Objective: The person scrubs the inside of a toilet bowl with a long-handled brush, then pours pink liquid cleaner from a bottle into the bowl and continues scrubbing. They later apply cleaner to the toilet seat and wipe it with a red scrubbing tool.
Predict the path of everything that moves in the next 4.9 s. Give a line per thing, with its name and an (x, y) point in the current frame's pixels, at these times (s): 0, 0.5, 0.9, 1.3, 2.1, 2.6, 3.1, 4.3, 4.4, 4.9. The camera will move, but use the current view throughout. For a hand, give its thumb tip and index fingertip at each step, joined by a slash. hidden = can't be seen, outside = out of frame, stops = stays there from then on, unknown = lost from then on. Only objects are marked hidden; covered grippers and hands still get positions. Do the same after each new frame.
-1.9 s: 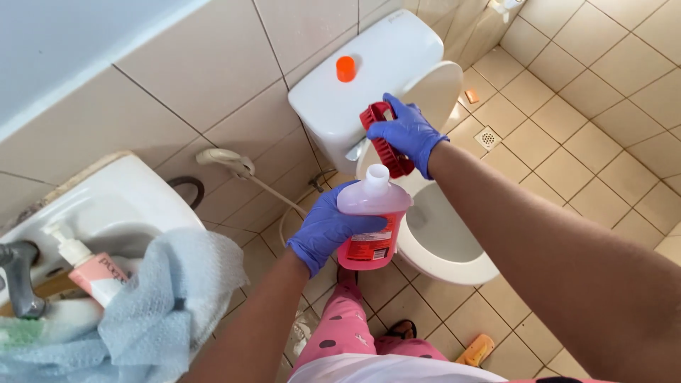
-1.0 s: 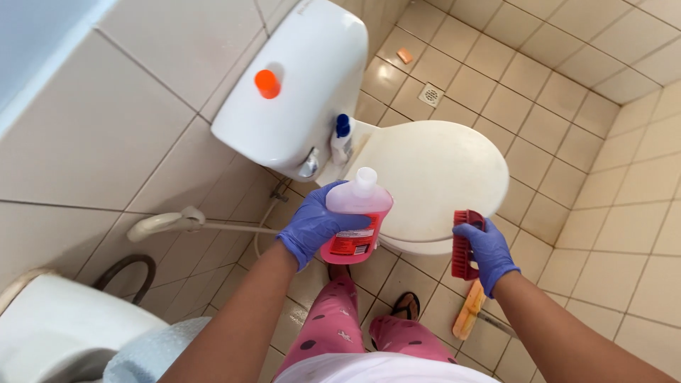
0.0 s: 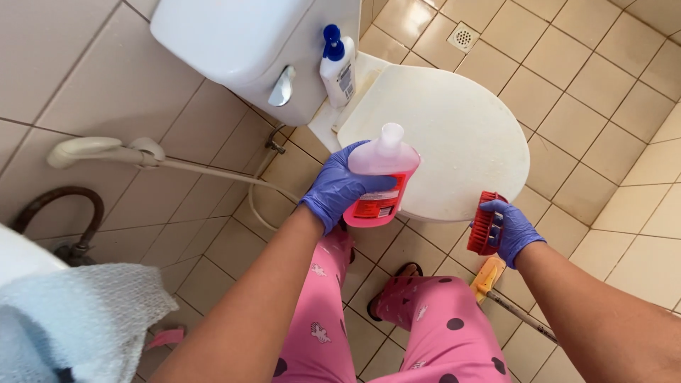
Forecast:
pink cleaner bottle: (380, 179) (380, 170) (334, 148) (283, 139) (231, 47) (184, 59) (205, 90) (396, 228) (410, 237) (420, 242)
red scrub brush: (487, 223) (463, 210) (370, 97) (320, 68) outside outside outside (495, 129) (505, 143) (509, 162)
white bottle with blue pump: (337, 71) (337, 71) (337, 71) (333, 51) outside outside outside outside stops
left hand: (398, 191)/(386, 152) (397, 180)/(384, 146) (347, 153)/(332, 118) (300, 139)/(283, 101) (243, 40)/outside (182, 43)/(213, 9) (201, 76)/(224, 41) (458, 215)/(446, 168) (478, 226)/(461, 177) (473, 231)/(454, 194)
right hand: (480, 210)/(483, 204) (457, 198)/(459, 188) (359, 91)/(353, 76) (311, 57)/(307, 52) outside unknown

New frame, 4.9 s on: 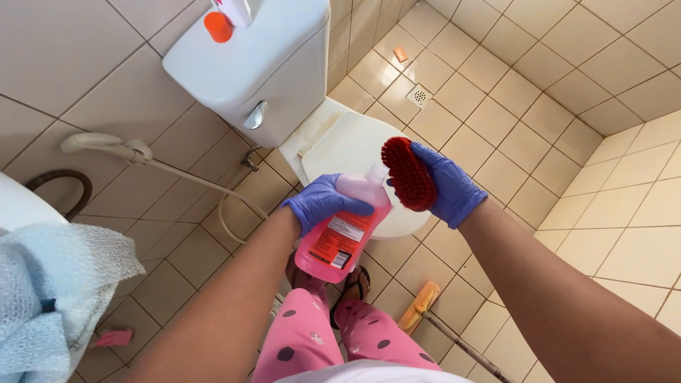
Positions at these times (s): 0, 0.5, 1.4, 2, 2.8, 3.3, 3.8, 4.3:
pink cleaner bottle: (343, 226) (343, 209) (338, 186) (331, 178) (327, 170) (324, 170) stops
red scrub brush: (409, 173) (396, 163) (387, 149) (389, 166) (405, 172) (354, 171) (349, 157) (360, 127)
left hand: (377, 217)/(373, 194) (370, 203)/(367, 180) (362, 186)/(354, 160) (347, 179)/(330, 153) (342, 173)/(327, 151) (339, 172)/(324, 152) (336, 168)/(321, 148) (334, 166)/(320, 148)
right hand: (408, 145)/(398, 154) (392, 137)/(389, 143) (391, 128)/(380, 134) (391, 153)/(390, 158) (393, 162)/(415, 153) (343, 169)/(352, 162) (336, 146)/(352, 139) (355, 140)/(353, 116)

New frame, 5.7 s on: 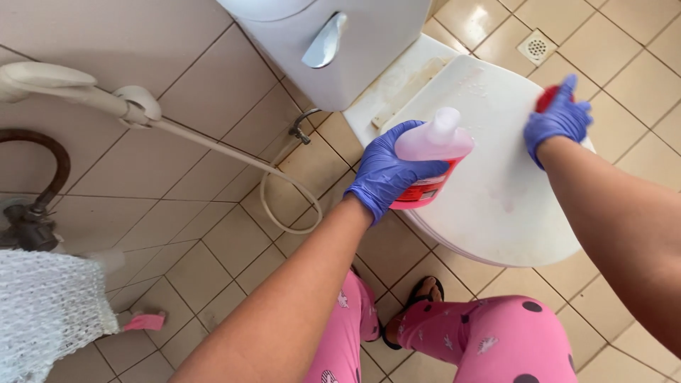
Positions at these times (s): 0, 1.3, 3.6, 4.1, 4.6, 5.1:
pink cleaner bottle: (430, 161) (413, 147) hidden outside stops
red scrub brush: (552, 103) (456, 166) (568, 236) (563, 248) (578, 256) (547, 201)
left hand: (445, 166)/(430, 131) (435, 158)/(409, 115) outside outside outside outside
right hand: (543, 106)/(572, 87) (455, 175)/(466, 146) (528, 223)/(597, 182) (556, 241)/(605, 203) (571, 248)/(619, 209) (532, 189)/(586, 139)

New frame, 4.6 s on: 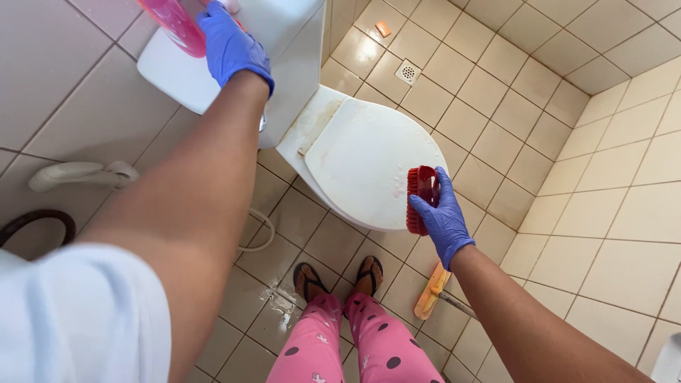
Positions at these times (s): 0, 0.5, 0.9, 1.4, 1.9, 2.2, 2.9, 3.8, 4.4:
red scrub brush: (422, 200) (389, 178) (390, 166) (391, 160) (401, 164) (402, 163) (403, 163) (403, 175) (415, 212)
orange bottle cap: (236, 45) (244, 57) outside outside outside outside outside outside hidden
left hand: (214, 6)/(222, 18) (255, 58)/(235, 42) outside outside outside outside outside (183, 29)/outside (310, 188)/(316, 170)
right hand: (415, 197)/(437, 168) (376, 175)/(400, 140) (378, 162)/(403, 125) (380, 157)/(402, 119) (390, 160)/(412, 124) (392, 160)/(413, 123) (393, 160)/(414, 124) (389, 171)/(411, 138) (404, 213)/(424, 185)

